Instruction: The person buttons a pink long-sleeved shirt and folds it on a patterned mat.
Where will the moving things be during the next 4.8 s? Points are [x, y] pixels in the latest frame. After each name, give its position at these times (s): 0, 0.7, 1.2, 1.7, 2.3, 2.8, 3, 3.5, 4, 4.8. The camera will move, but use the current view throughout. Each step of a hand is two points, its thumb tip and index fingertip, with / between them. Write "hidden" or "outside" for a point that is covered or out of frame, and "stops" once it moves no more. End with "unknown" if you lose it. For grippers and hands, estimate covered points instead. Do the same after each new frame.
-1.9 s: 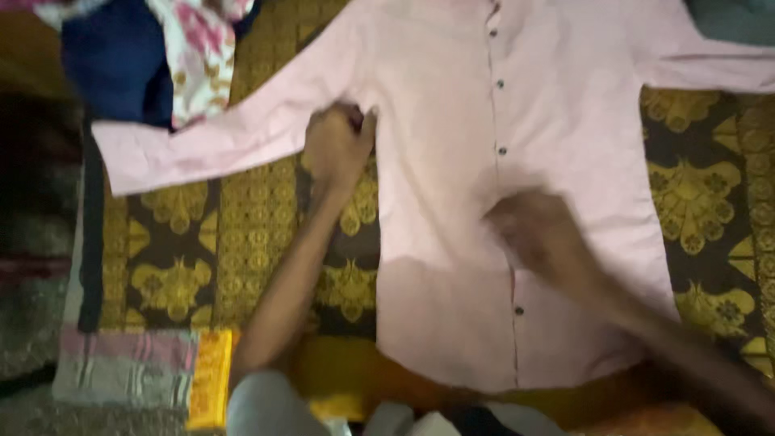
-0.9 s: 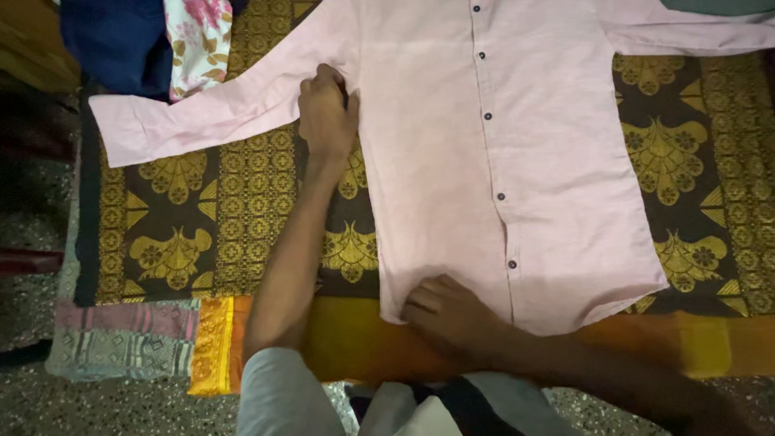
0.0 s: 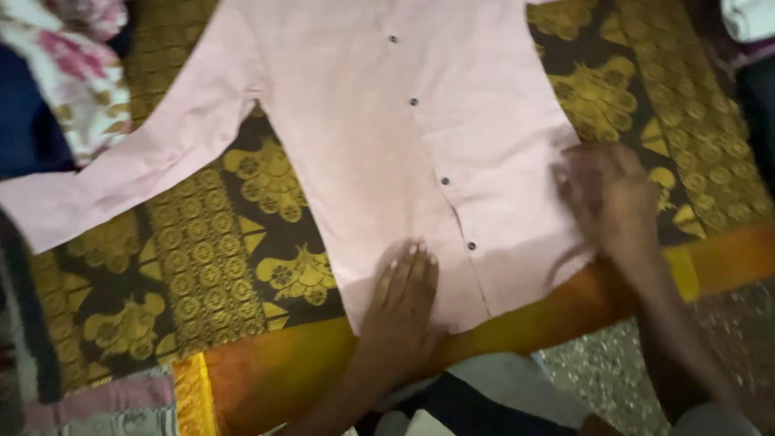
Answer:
pink long-sleeved shirt: [414, 104] [396, 101] [405, 100] [402, 102] [400, 100] [399, 104] [399, 106] [401, 97] [401, 97] [429, 99]
left hand: [453, 319]/[432, 254] [480, 312]/[489, 264] [437, 183]/[424, 128] [439, 182]/[423, 130] [459, 237]/[451, 174] [444, 244]/[460, 199] [445, 247]/[461, 200] [473, 256]/[468, 193] [493, 281]/[493, 209] [548, 183]/[583, 162]
right hand: [559, 179]/[566, 158] [597, 249]/[596, 227] [459, 234]/[469, 216] [455, 228]/[462, 220] [476, 287]/[477, 273] [473, 295]/[483, 284] [479, 305]/[486, 295] [505, 259]/[500, 240] [567, 203]/[592, 148] [615, 212]/[632, 207]

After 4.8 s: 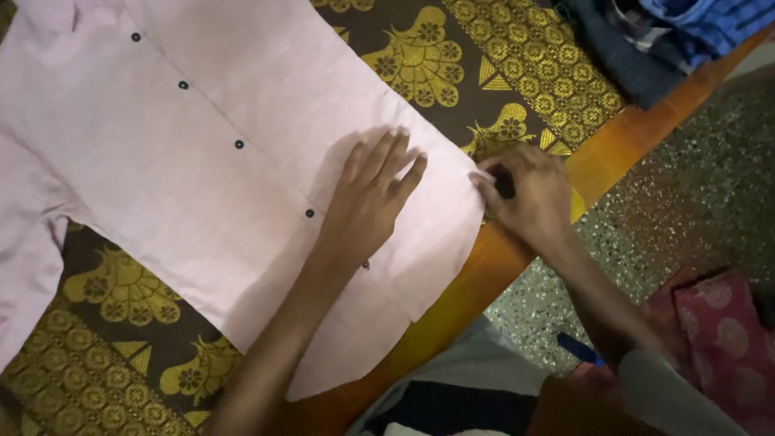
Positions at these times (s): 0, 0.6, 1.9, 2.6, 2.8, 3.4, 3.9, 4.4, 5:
pink long-sleeved shirt: [240, 145] [231, 148] [231, 160] [165, 229] [157, 237] [140, 247] [90, 266] stops
left hand: [396, 186]/[418, 153] [427, 159]/[441, 128] [419, 128]/[411, 87] [366, 354]/[349, 333] [361, 346]/[355, 331] [381, 345]/[376, 328] [287, 386]/[251, 364] [257, 355]/[193, 337] [233, 325]/[172, 307]
right hand: [474, 181]/[486, 171] [487, 179]/[500, 161] [486, 176]/[505, 154] [386, 322]/[376, 307] [384, 318]/[382, 308] [395, 330]/[387, 322] [388, 341]/[368, 329] [291, 364]/[263, 303] [276, 300]/[254, 266]

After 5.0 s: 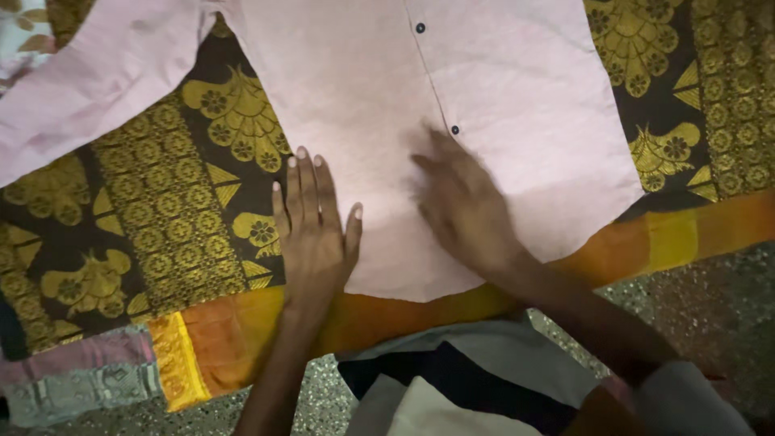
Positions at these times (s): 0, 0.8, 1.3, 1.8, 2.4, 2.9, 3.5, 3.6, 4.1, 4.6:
pink long-sleeved shirt: [427, 46] [427, 46] [427, 46] [434, 26] [436, 45] [472, 90] [457, 91] [451, 88] [471, 59] [569, 33]
left hand: [357, 207]/[315, 161] [468, 250]/[458, 188] [473, 254]/[466, 190] [356, 260]/[339, 268] [331, 272]/[334, 268] [303, 298]/[280, 303] [498, 185]/[501, 157] [517, 159]/[525, 127] [575, 48]/outside [569, 55]/outside
right hand: [419, 202]/[419, 159] [512, 170]/[499, 160] [509, 240]/[504, 228] [615, 178]/[643, 180] [621, 195]/[616, 192] [638, 234]/[628, 212] outside outside outside [689, 36]/outside

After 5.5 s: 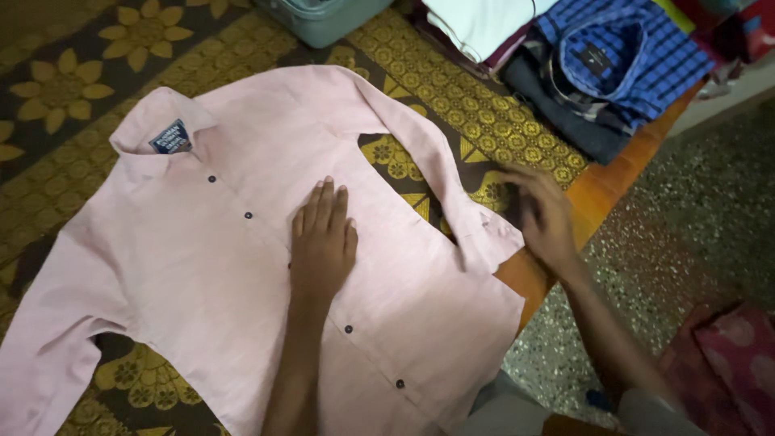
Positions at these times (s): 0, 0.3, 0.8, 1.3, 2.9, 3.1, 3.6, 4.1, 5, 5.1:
pink long-sleeved shirt: [291, 265] [292, 265] [292, 264] [291, 262] [302, 252] [309, 248] [309, 248] [308, 240] [297, 249] [291, 253]
left hand: [352, 223]/[342, 189] [361, 223]/[368, 198] [434, 273]/[448, 251] [428, 279]/[440, 265] [386, 250]/[377, 214] [299, 284]/[289, 258] outside outside outside outside
right hand: [519, 193]/[503, 177] [502, 250]/[506, 223] [487, 283]/[482, 257] [500, 280]/[493, 267] [617, 32]/[660, 10] [442, 167]/[440, 158] [336, 287]/[330, 278] [294, 372]/[285, 373] [275, 377]/[267, 378] [273, 380]/[264, 381]

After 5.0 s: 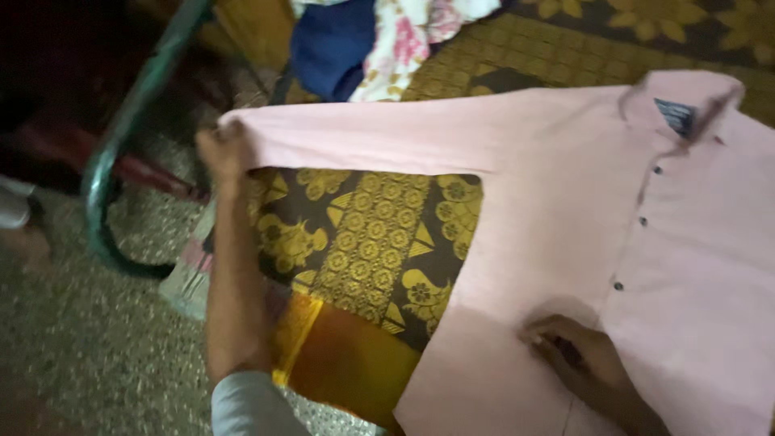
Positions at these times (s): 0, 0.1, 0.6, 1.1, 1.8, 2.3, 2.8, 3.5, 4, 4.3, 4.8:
pink long-sleeved shirt: [619, 286] [618, 285] [621, 287] [621, 287] [625, 290] [617, 288] [622, 292] [630, 327] [613, 314] [620, 324] [633, 337]
left hand: [231, 115]/[221, 122] [234, 127]/[215, 122] [506, 219]/[514, 187] [577, 258]/[589, 216] [522, 264]/[513, 240] [480, 328]/[476, 310] [462, 398]/[469, 389] outside [574, 399]/[557, 391] [769, 282]/outside [774, 273]/outside
right hand: [540, 343]/[532, 334] [540, 343]/[532, 334] [552, 351]/[543, 337] [719, 378]/[721, 363] outside outside outside outside outside outside outside

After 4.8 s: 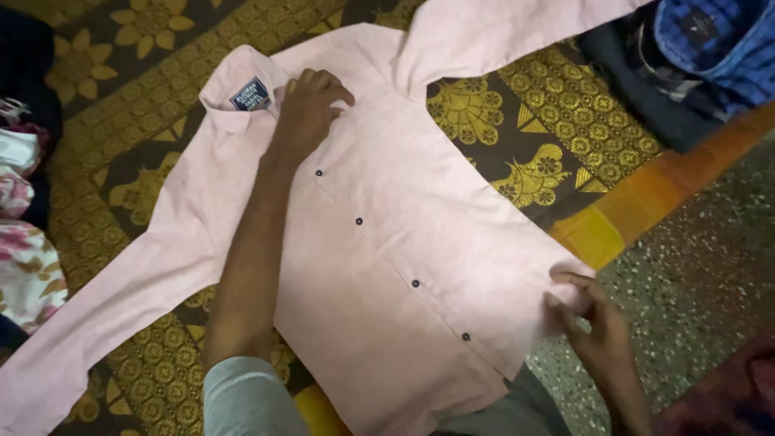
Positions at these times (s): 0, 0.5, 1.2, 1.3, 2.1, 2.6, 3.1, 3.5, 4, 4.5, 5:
pink long-sleeved shirt: [360, 222] [362, 228] [353, 226] [356, 225] [189, 97] outside [287, 208] [323, 198] [319, 218] [333, 205] [332, 195]
left hand: [345, 115]/[349, 104] [345, 111]/[348, 111] [266, 77]/[268, 76] [235, 99]/[235, 99] outside outside [257, 371]/[254, 361] [262, 382]/[249, 370] [313, 301]/[307, 286] [330, 207]/[320, 184] [319, 192]/[299, 163]
right hand: [553, 300]/[557, 280] [510, 295]/[526, 285] [557, 283]/[553, 271] [573, 272]/[561, 258] outside outside [466, 155]/[461, 157] [540, 182]/[533, 169] [482, 90]/[476, 76] [372, 49]/[376, 36] [388, 41]/[384, 12]

